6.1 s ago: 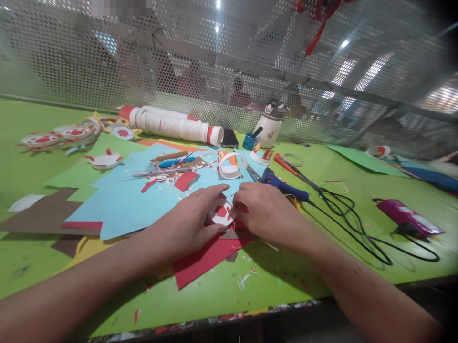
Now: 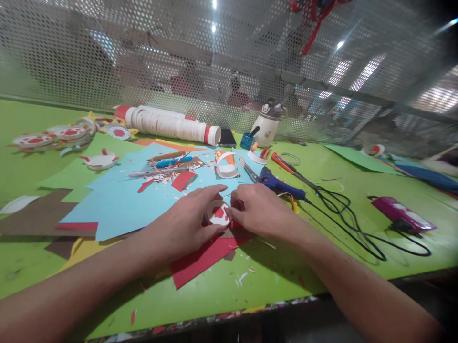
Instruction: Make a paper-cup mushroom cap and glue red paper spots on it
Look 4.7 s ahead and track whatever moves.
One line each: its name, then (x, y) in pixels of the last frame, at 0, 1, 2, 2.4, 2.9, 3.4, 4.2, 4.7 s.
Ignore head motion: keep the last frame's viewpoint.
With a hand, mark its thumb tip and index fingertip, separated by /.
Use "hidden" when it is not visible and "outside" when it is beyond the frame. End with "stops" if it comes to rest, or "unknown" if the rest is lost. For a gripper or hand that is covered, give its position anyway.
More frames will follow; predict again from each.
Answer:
white paper-cup mushroom cap with red spots: (219, 214) (219, 209) (221, 201) stops
left hand: (220, 221)/(226, 189) (220, 217)/(225, 184) (220, 212)/(229, 169) (219, 212)/(228, 169) (218, 212)/(226, 170) stops
right hand: (231, 208)/(238, 215) (235, 197)/(241, 207) (229, 197)/(229, 202) (227, 197)/(229, 202) (228, 197)/(229, 202) (234, 188)/(233, 199) (227, 196)/(232, 203) (226, 198)/(230, 204)

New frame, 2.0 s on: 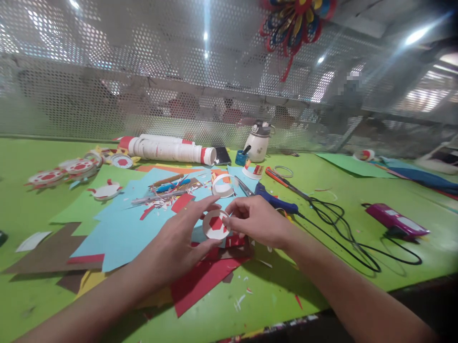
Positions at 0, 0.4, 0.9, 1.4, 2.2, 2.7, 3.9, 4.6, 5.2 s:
white paper-cup mushroom cap with red spots: (216, 225) (215, 224) (215, 224) (215, 223) (214, 223) (214, 224) (205, 213) (201, 213) (205, 221)
blue hot glue gun: (270, 198) (270, 198) (270, 198) (270, 198) (270, 198) (270, 198) hidden (265, 196) (272, 184)
left hand: (216, 236)/(221, 196) (215, 236)/(220, 196) (214, 235)/(219, 196) (213, 235)/(216, 197) (213, 235)/(218, 198) (212, 234)/(219, 198) (213, 223)/(209, 203) (208, 226)/(203, 198) (209, 229)/(211, 213)
right hand: (224, 219)/(225, 224) (223, 220)/(225, 223) (223, 219)/(224, 223) (228, 210)/(228, 221) (222, 218)/(227, 225) (222, 220)/(226, 226) (238, 192)/(239, 199) (275, 209)/(271, 207) (276, 193)/(264, 198)

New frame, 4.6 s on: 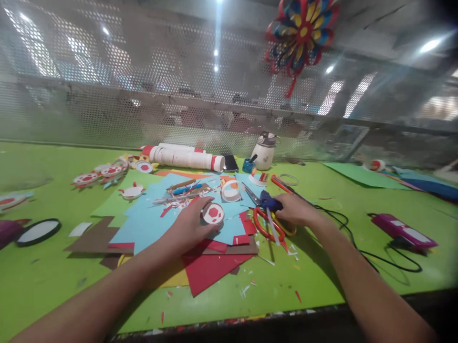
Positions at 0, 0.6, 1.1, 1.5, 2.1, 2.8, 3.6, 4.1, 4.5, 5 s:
white paper-cup mushroom cap with red spots: (213, 214) (215, 222) stops
blue hot glue gun: (270, 203) (273, 190) (254, 210) (249, 212) stops
left hand: (218, 225)/(214, 202) (219, 228)/(221, 215) (220, 229)/(218, 203) stops
right hand: (279, 215)/(275, 213) (278, 198)/(268, 203) (256, 221)/(252, 228) (253, 222)/(255, 237) (252, 220)/(259, 237) (251, 219)/(261, 233) (251, 219)/(262, 235) stops

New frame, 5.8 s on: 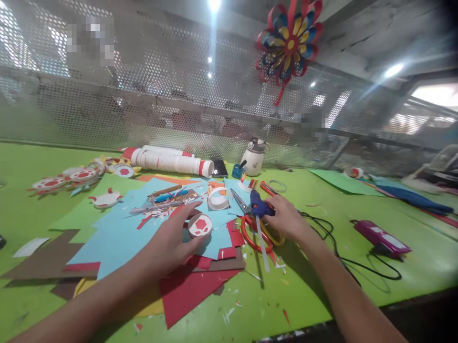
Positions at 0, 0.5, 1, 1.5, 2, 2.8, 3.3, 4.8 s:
white paper-cup mushroom cap with red spots: (200, 226) (202, 230) (204, 237) (207, 239) (203, 240) (200, 240) (205, 237) (206, 237)
blue hot glue gun: (260, 207) (255, 222) stops
left hand: (206, 232)/(201, 203) (205, 240)/(203, 201) (210, 248)/(213, 212) (211, 249)/(210, 210) (208, 252)/(211, 209) (204, 251)/(209, 209) (210, 247)/(209, 208) (210, 245)/(211, 222)
right hand: (263, 214)/(261, 207) (271, 218)/(259, 207) (224, 211)/(222, 216) (216, 231)/(213, 235) (211, 234)/(207, 236) (207, 234)/(204, 234) (213, 228)/(212, 233) (218, 230)/(216, 234)

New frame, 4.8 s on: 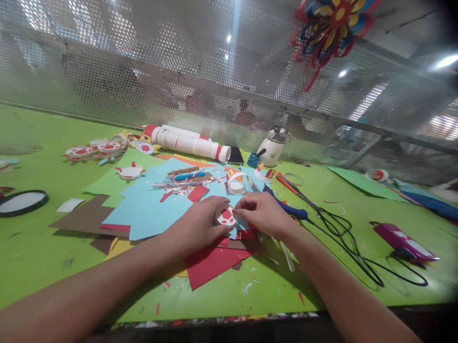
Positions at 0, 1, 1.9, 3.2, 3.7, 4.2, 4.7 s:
white paper-cup mushroom cap with red spots: (226, 216) (226, 217) (226, 218) (225, 217) (224, 218) (223, 217) (221, 200)
left hand: (231, 224)/(231, 204) (230, 225)/(230, 210) (230, 226)/(230, 213) (228, 226)/(229, 208) (226, 228)/(230, 207) (226, 227)/(226, 210) (227, 211)/(218, 199)
right hand: (237, 212)/(235, 215) (237, 214)/(232, 218) (237, 212)/(235, 215) (260, 185)/(258, 175) (236, 214)/(225, 200) (235, 215)/(223, 190) (243, 204)/(235, 180)

